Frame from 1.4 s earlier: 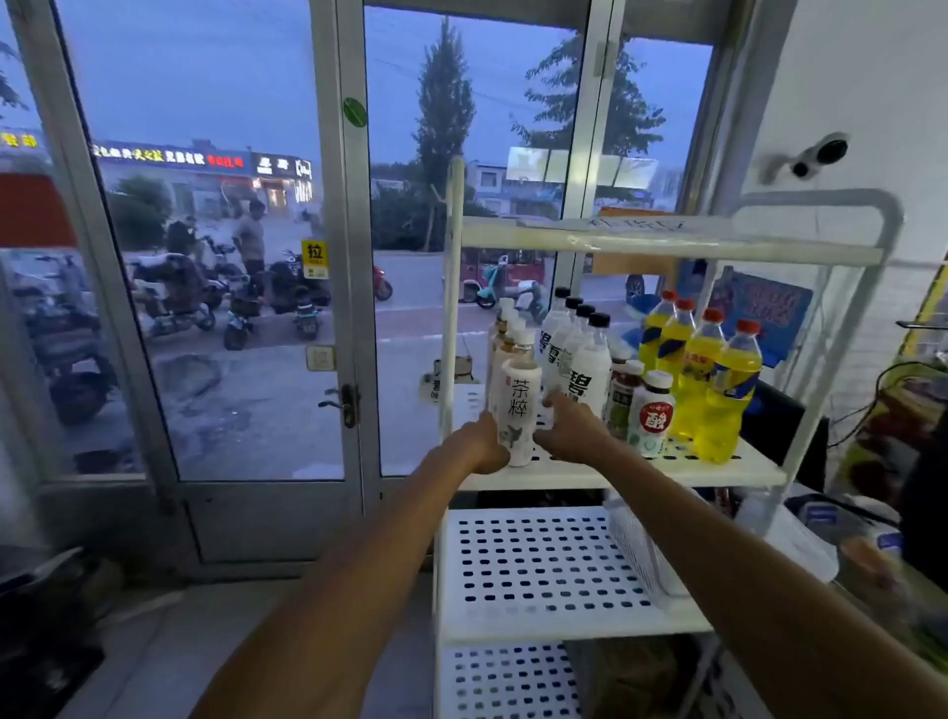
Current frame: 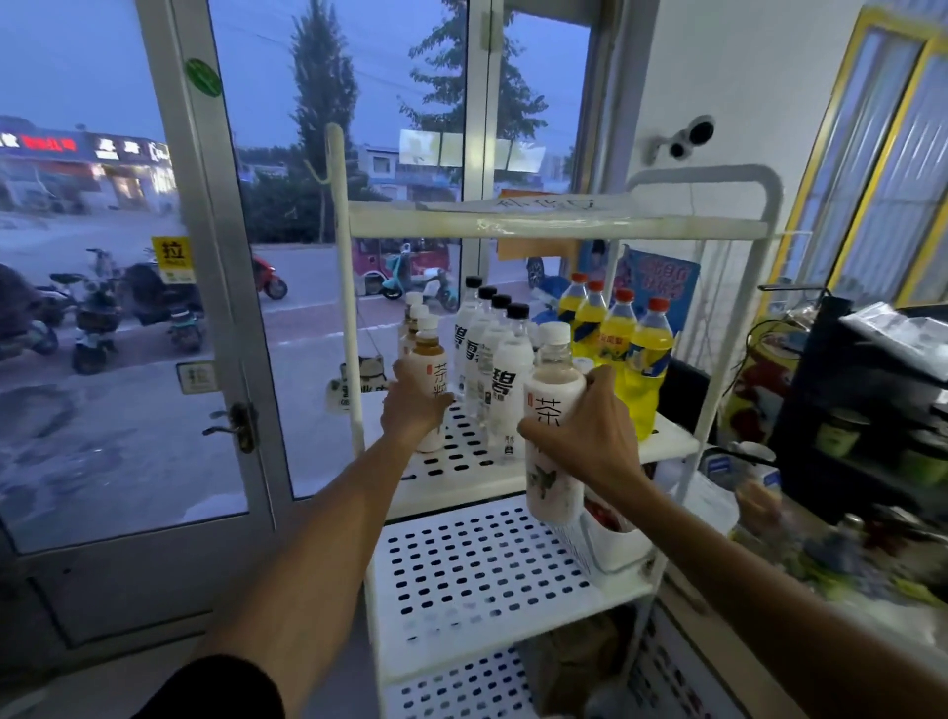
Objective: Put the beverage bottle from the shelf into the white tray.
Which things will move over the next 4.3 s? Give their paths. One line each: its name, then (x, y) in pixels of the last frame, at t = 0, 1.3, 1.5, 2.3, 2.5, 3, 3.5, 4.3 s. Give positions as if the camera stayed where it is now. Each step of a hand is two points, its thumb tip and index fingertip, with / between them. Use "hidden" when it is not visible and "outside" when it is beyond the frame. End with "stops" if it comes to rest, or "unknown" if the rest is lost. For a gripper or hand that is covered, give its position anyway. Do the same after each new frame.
white-label tea bottle: (552, 427) (656, 486) (739, 535) outside outside outside outside outside
white-label tea bottle: (427, 385) (568, 455) (631, 493) (865, 611) (901, 645) (908, 656) (891, 672) outside
left hand: (456, 395)/(408, 369) (596, 475)/(543, 439) (663, 510)/(606, 473) (919, 628)/(832, 580) outside/(859, 602) outside/(878, 620) (944, 682)/(871, 625) outside/(868, 658)
right hand: (520, 424)/(574, 384) (624, 466)/(686, 445) (692, 502)/(769, 488) outside outside outside outside outside

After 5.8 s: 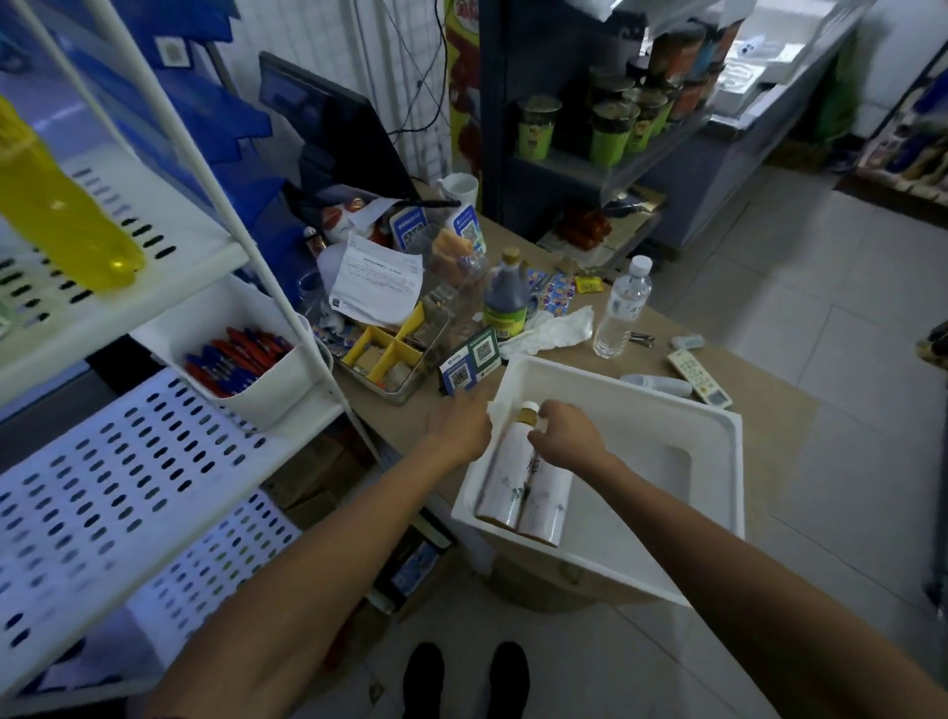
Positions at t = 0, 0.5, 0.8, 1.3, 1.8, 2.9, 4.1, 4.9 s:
left hand: (486, 413)/(484, 387) (335, 403)/(327, 369) (98, 460)/(63, 396) outside outside outside outside outside
right hand: (530, 430)/(540, 420) (371, 392)/(380, 388) (127, 429)/(151, 413) outside outside outside outside outside

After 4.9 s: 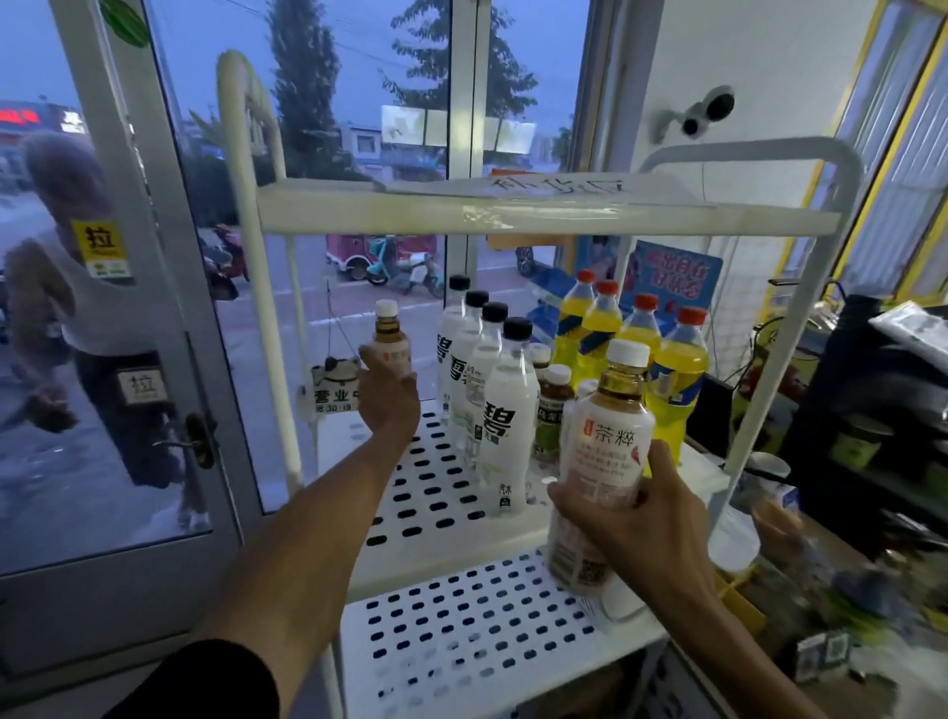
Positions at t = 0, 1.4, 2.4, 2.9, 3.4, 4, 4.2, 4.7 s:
white-label tea bottle: (600, 468) outside outside outside outside outside outside outside
white-label tea bottle: (390, 363) (866, 671) outside outside outside stops
left hand: (410, 376)/(366, 354) outside/(845, 616) outside outside outside outside outside outside
right hand: (551, 493)/(611, 458) outside outside outside outside outside outside outside

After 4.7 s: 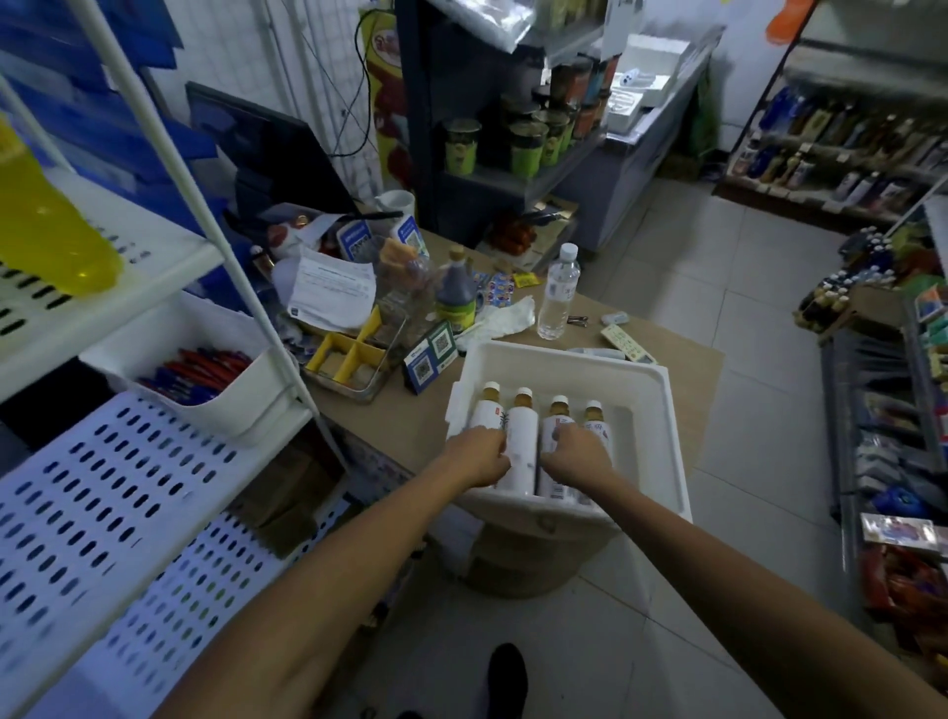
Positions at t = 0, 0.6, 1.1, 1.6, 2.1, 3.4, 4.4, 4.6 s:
black-capped Sprite bottle: outside outside outside outside outside outside (326, 451) (469, 423)
black-capped Sprite bottle: outside outside outside outside outside outside (165, 432) (353, 401)
left hand: (512, 453)/(503, 445) (397, 397)/(386, 390) (178, 439)/(178, 417) outside outside outside (274, 434)/(199, 381) (408, 413)/(337, 357)
right hand: (540, 452)/(549, 445) (431, 401)/(435, 384) (220, 426)/(218, 404) outside outside outside (254, 468)/(382, 403) (421, 439)/(500, 398)

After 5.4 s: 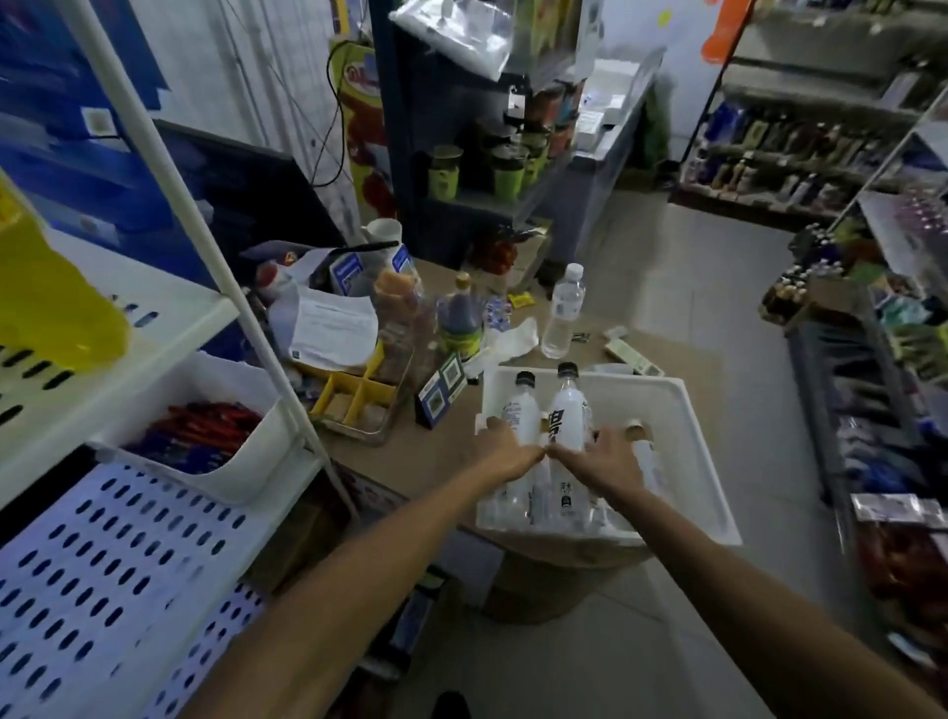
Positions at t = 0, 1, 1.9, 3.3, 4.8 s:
black-capped Sprite bottle: (567, 445) (547, 456) stops
left hand: (549, 445)/(496, 422) (528, 463)/(513, 420) (448, 475)/(429, 456) outside outside
right hand: (540, 444)/(566, 447) (541, 471)/(556, 460) (474, 471)/(479, 446) outside outside

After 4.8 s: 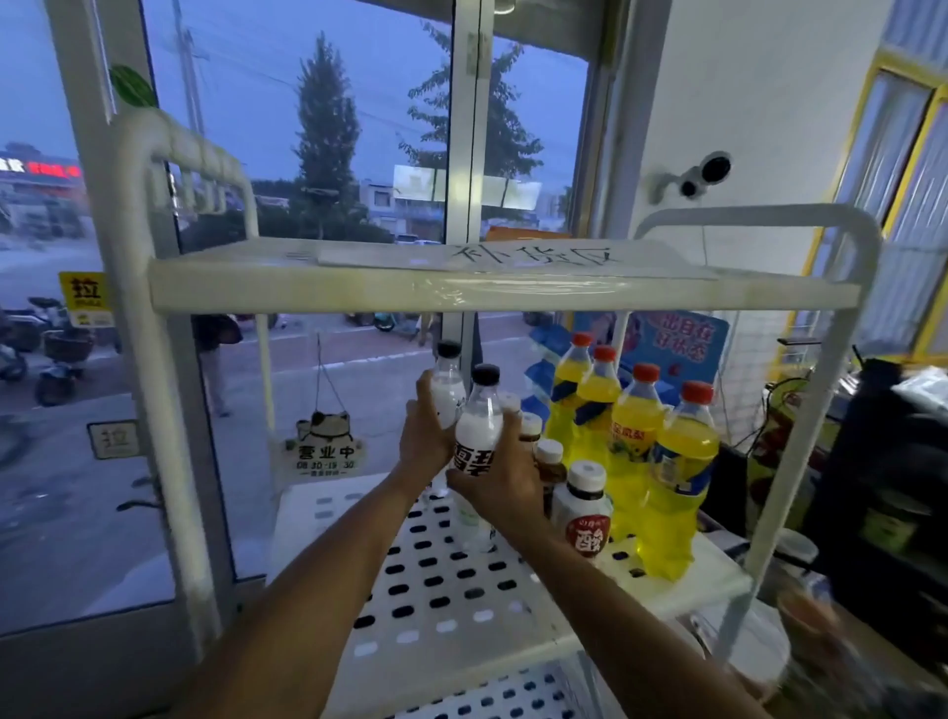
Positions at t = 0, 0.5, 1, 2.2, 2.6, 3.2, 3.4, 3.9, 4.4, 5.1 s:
black-capped Sprite bottle: (476, 457) (477, 456) (478, 505) outside outside outside outside outside outside outside
black-capped Sprite bottle: (443, 415) (422, 453) (407, 508) outside outside outside outside outside outside hidden
left hand: (475, 413)/(435, 376) (460, 455)/(408, 404) (445, 509)/(396, 448) outside outside outside outside outside outside outside
right hand: (450, 472)/(493, 415) (453, 486)/(494, 427) (435, 546)/(501, 455) outside outside outside outside outside outside outside

